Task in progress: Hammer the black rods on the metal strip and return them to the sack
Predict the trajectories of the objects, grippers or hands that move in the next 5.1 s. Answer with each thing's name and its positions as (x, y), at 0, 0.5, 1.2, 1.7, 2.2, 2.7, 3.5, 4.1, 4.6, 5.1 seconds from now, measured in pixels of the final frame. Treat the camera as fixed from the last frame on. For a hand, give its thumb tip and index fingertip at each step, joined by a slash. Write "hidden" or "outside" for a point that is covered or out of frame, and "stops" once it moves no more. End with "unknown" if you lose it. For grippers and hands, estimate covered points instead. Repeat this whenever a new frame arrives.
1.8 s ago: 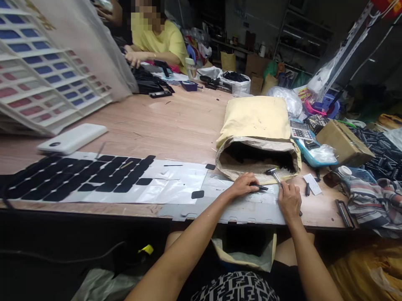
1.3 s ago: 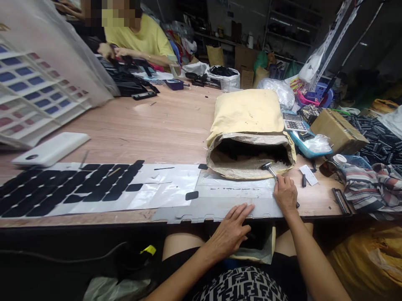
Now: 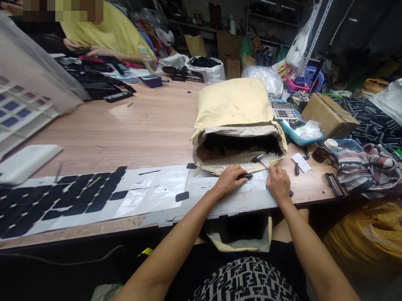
small metal hammer: (264, 165) (267, 169) (252, 181) (264, 162) (263, 162) (263, 163) (263, 163) (262, 170) (257, 178) (258, 166)
black rod: (246, 176) (245, 175) (241, 173) (245, 173) (245, 208) hidden hidden hidden hidden hidden
black rod: hidden hidden hidden hidden hidden (226, 153) (246, 177) (244, 174) stops
left hand: (246, 179)/(247, 175) (245, 177)/(246, 174) (244, 177)/(245, 177) (245, 177)/(245, 174) (245, 211)/(247, 207) (232, 155)/(229, 153) (244, 179)/(246, 175) (242, 176)/(243, 173) stops
right hand: (271, 174)/(270, 169) (274, 179)/(269, 171) (261, 191)/(256, 183) (271, 169)/(269, 164) (270, 172)/(268, 166) (270, 173)/(268, 166) (270, 173)/(268, 166) (270, 179)/(265, 171) (264, 187)/(260, 180) (266, 176)/(262, 170)

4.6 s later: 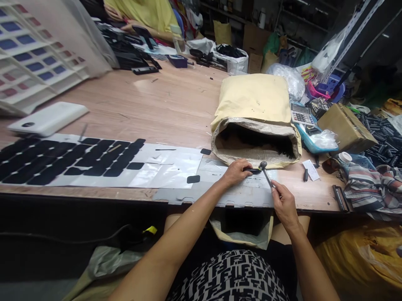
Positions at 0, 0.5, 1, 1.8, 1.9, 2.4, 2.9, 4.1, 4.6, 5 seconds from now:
small metal hammer: (268, 178) (270, 167) (275, 162) (275, 163) (274, 164) (275, 164) (275, 163) (260, 180) (275, 163) (274, 163)
black rod: hidden hidden hidden hidden hidden (262, 156) (254, 173) (250, 169) (254, 170) (252, 189)
left hand: (251, 173)/(253, 171) (251, 173)/(252, 170) (252, 180)/(253, 177) (255, 176)/(258, 172) (257, 155)/(259, 150) (260, 160)/(261, 155) (255, 176)/(255, 172) (253, 173)/(253, 173) (254, 173)/(255, 171) (252, 194)/(254, 191)
right hand: (273, 189)/(269, 181) (275, 178)/(273, 171) (279, 171)/(279, 166) (279, 173)/(279, 168) (279, 174)/(279, 169) (279, 174)/(278, 169) (279, 173)/(279, 168) (268, 190)/(264, 183) (281, 172)/(279, 167) (280, 173)/(279, 169)

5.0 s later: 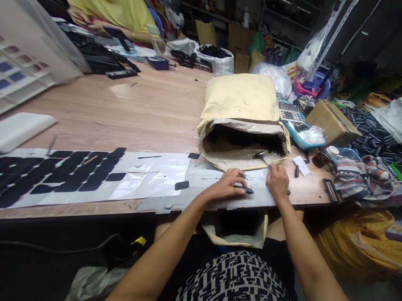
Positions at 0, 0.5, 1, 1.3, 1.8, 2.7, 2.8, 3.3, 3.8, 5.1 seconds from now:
small metal hammer: (266, 161) (266, 161) (265, 162) (265, 162) (265, 162) (258, 178) (259, 176) (264, 165) stops
left hand: (245, 193)/(246, 191) (247, 214)/(245, 208) (240, 147)/(239, 144) (241, 148)/(239, 146) (245, 175)/(246, 171) (245, 172)/(249, 168) (245, 172)/(248, 168) (245, 172)/(247, 168) (243, 166)/(244, 171) (231, 141)/(225, 143)
right hand: (272, 171)/(270, 166) (271, 171)/(271, 166) (271, 172)/(270, 166) (271, 172)/(270, 167) (272, 172)/(270, 166) (266, 188)/(261, 181) (265, 187)/(261, 181) (271, 176)/(267, 170) (274, 172)/(272, 167) (272, 174)/(271, 169)

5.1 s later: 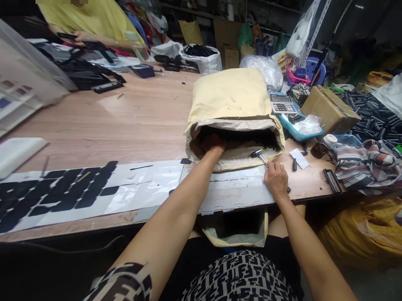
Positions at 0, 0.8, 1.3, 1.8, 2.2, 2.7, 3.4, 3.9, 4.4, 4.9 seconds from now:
small metal hammer: (263, 160) (263, 159) (257, 166) (254, 175) (253, 166) (262, 158) stops
left hand: (225, 141)/(219, 143) (241, 174)/(240, 171) (238, 171)/(240, 169) (239, 171)/(240, 169) (238, 170)/(239, 169) (240, 174)/(240, 172) (244, 221)/(244, 211) (224, 132)/(214, 129) (231, 147)/(232, 145) (226, 152)/(229, 148)
right hand: (270, 170)/(268, 165) (269, 168)/(268, 164) (266, 176)/(262, 170) (260, 184)/(256, 178) (261, 176)/(258, 170) (269, 166)/(268, 162) stops

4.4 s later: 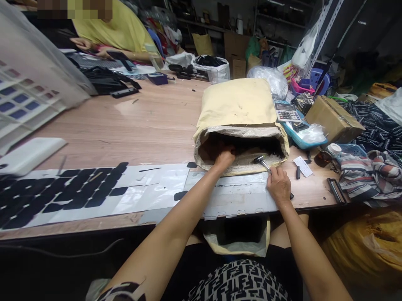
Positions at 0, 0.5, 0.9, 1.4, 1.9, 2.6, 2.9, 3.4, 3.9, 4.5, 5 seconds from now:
small metal hammer: (265, 166) (265, 167) (265, 166) (266, 164) (261, 179) (255, 179) (264, 169) stops
black rod: hidden (233, 156) (247, 179) (248, 177) (246, 174) (247, 173) (247, 175) (244, 225) hidden hidden hidden
black rod: hidden hidden hidden hidden hidden hidden hidden hidden hidden (229, 154) (242, 177)
left hand: (235, 153)/(236, 151) (231, 158)/(233, 154) (244, 180)/(247, 176) (246, 177)/(247, 176) (244, 175)/(245, 177) (244, 174)/(246, 175) (244, 174)/(245, 175) (241, 226)/(242, 223) (241, 172)/(238, 171) (231, 157)/(231, 155) (242, 179)/(244, 175)
right hand: (272, 175)/(271, 170) (272, 175)/(271, 171) (272, 175)/(271, 171) (273, 173)/(271, 169) (267, 191)/(263, 184) (263, 188)/(260, 182) (271, 178)/(269, 173) stops

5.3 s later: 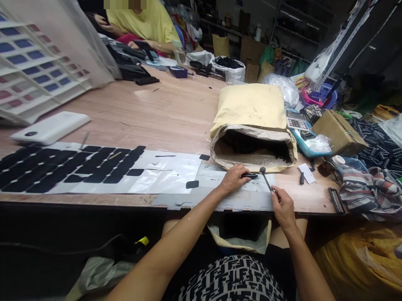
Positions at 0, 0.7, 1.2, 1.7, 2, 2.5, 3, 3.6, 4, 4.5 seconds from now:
small metal hammer: (267, 182) (258, 185) (275, 167) (274, 168) (274, 167) (273, 169) (273, 169) (267, 183) (263, 185) (260, 181)
black rod: (250, 176) (249, 174) (252, 176) (251, 220) hidden hidden hidden hidden hidden hidden
left hand: (250, 178)/(250, 175) (250, 177)/(250, 176) (250, 175)/(251, 175) (248, 218)/(248, 216) (249, 230)/(247, 223) (248, 154)/(246, 152) (251, 181)/(250, 178) (251, 178)/(253, 176) (252, 178)/(252, 176) (251, 178)/(251, 169)
right hand: (274, 191)/(271, 186) (265, 194)/(261, 188) (280, 175)/(279, 171) (279, 177)/(278, 173) (279, 177)/(278, 174) (278, 178)/(278, 174) (278, 178)/(278, 174) (274, 194)/(270, 186) (271, 196)/(266, 188) (267, 191)/(263, 184)

